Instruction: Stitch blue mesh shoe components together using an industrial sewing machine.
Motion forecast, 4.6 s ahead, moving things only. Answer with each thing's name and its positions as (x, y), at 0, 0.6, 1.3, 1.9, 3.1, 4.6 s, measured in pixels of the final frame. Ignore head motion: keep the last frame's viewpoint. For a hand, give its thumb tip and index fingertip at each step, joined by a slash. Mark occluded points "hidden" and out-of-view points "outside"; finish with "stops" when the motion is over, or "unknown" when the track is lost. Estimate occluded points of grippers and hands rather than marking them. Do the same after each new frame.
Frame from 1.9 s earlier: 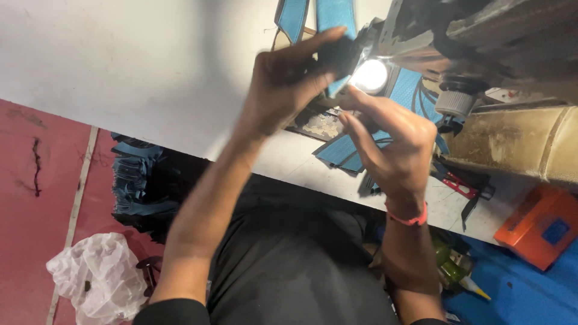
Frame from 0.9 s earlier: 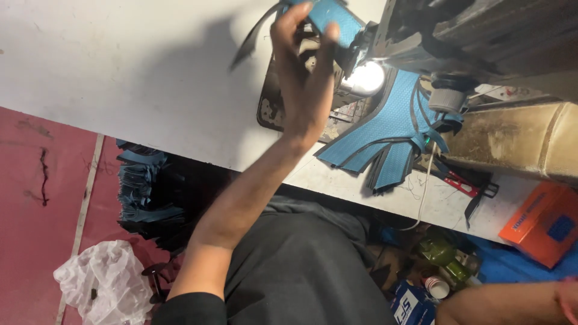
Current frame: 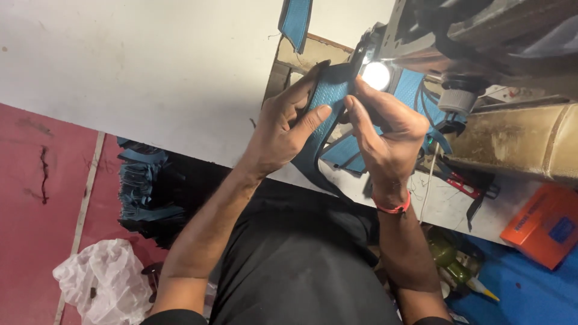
blue mesh shoe upper: (323, 117) (334, 83) (337, 75) (339, 52) (352, 20) (351, 21)
blue mesh shoe upper: (409, 95) (409, 95) (409, 95) (409, 95) (409, 95) (424, 147)
left hand: (326, 110)/(324, 62) (330, 102)/(326, 61) (334, 88)/(318, 44) (329, 111)/(324, 85) (347, 59)/(343, 34) (350, 180)/(369, 143)
right hand: (350, 100)/(358, 77) (345, 99)/(355, 77) (345, 95)/(354, 77) (346, 94)/(354, 77) outside (432, 131)/(447, 109)

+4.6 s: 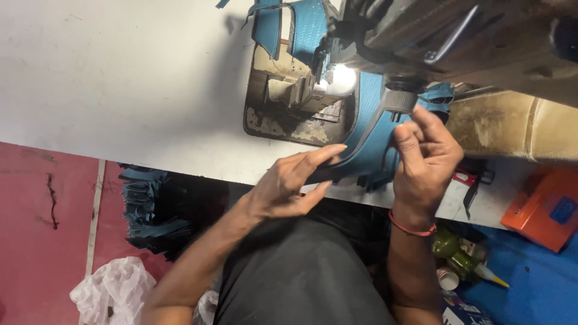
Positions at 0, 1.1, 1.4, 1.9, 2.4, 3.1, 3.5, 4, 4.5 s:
blue mesh shoe upper: (375, 149) (293, 145) (299, 146) (291, 144) (284, 119) (285, 114) (283, 113) (280, 92) (274, 61)
left hand: (326, 183)/(337, 146) (306, 109)/(298, 79) (307, 107)/(300, 78) (294, 81)/(282, 39) outside (303, 149)/(270, 102) (305, 144)/(267, 83) (288, 116)/(285, 93) (295, 85)/(293, 56)
right hand: (401, 126)/(413, 102) (576, 215)/(575, 223) (512, 168)/(564, 187) (322, 137)/(337, 108) (303, 126)/(315, 103) (309, 110)/(315, 90) (311, 108)/(313, 89) (308, 108)/(311, 88) (297, 122)/(299, 102)

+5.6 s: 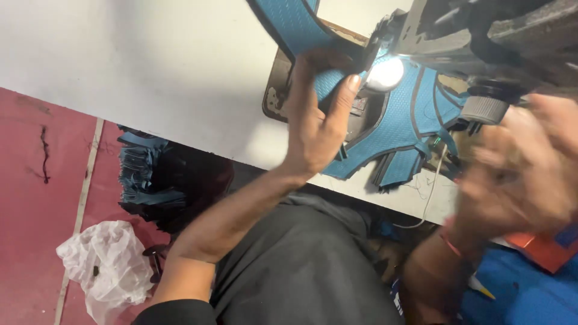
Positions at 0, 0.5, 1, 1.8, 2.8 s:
blue mesh shoe upper: (321, 59) (348, 55) (349, 57) (339, 59) (360, 43)
left hand: (358, 83)/(345, 68) (349, 66)/(358, 32) (353, 85)/(364, 48) (361, 93)/(354, 61) (336, 101)/(340, 61)
right hand: (504, 155)/(527, 140) (545, 193)/outside (559, 188)/outside (369, 100)/(380, 74) (364, 90)/(372, 71)

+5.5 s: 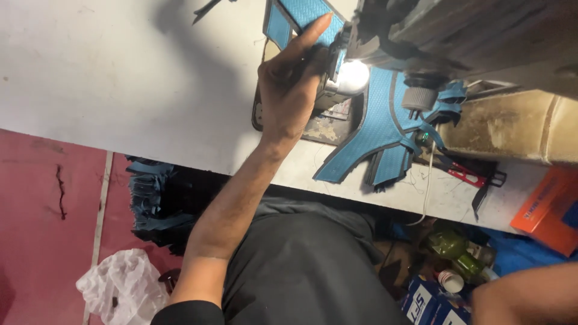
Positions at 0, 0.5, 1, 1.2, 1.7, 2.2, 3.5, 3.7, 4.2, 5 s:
blue mesh shoe upper: (312, 16) (326, 16) (295, 122) (296, 131) (302, 114) (309, 89) (304, 54) (309, 44) (311, 45) (319, 25)
left hand: (326, 56)/(324, 22) (309, 21)/outside (304, 111)/(301, 72) (301, 114)/(297, 69) (291, 110)/(284, 71) (296, 101)/(292, 66) (302, 112)/(294, 86) (297, 115)/(293, 87) (299, 109)/(295, 71) (316, 60)/(306, 31)

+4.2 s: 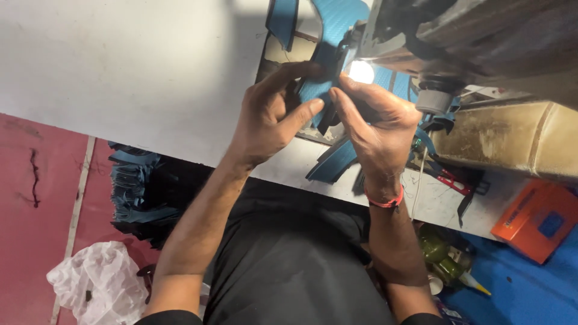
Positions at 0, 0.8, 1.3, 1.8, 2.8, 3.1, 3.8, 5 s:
blue mesh shoe upper: (330, 41) (338, 21) (329, 16) (329, 16) (329, 16) (329, 16) outside hidden
blue mesh shoe upper: (387, 81) (387, 81) (387, 81) (408, 145) (316, 132) (322, 134) (324, 106) (317, 104)
left hand: (320, 106)/(320, 66) (342, 56)/(334, 26) (357, 142)/(350, 118) (353, 169)/(363, 152) (327, 91)/(322, 62) (331, 84)/(331, 54) outside (318, 142)/(292, 89)
right hand: (335, 91)/(341, 73) (577, 221)/outside (563, 202)/outside (427, 139)/(445, 122) (566, 198)/(553, 210) (539, 194)/outside (330, 103)/(349, 93) (332, 100)/(340, 80)

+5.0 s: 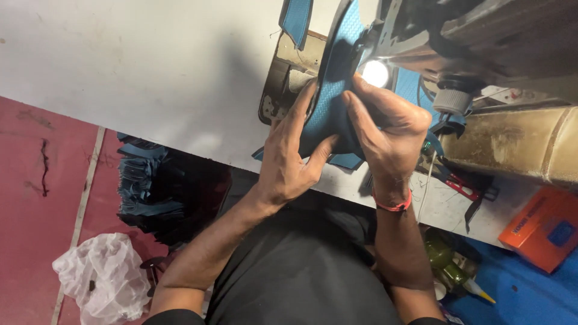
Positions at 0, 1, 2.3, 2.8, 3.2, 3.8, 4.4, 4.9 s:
blue mesh shoe upper: (332, 99) (325, 51) (314, 68) (331, 58) (334, 58) (329, 67) (338, 55) (345, 47)
left hand: (331, 139)/(309, 84) (328, 77)/(328, 57) (339, 83)/(328, 60) (335, 87)/(341, 57) (342, 87)/(347, 58) (345, 89)/(338, 62) (335, 116)/(332, 87) (324, 107)/(327, 70)
right hand: (348, 96)/(358, 76) (335, 105)/(344, 80) outside/(577, 240) (528, 190)/outside (565, 205)/(577, 212) (358, 106)/(372, 81) (350, 92)/(357, 71) (349, 91)/(354, 73)

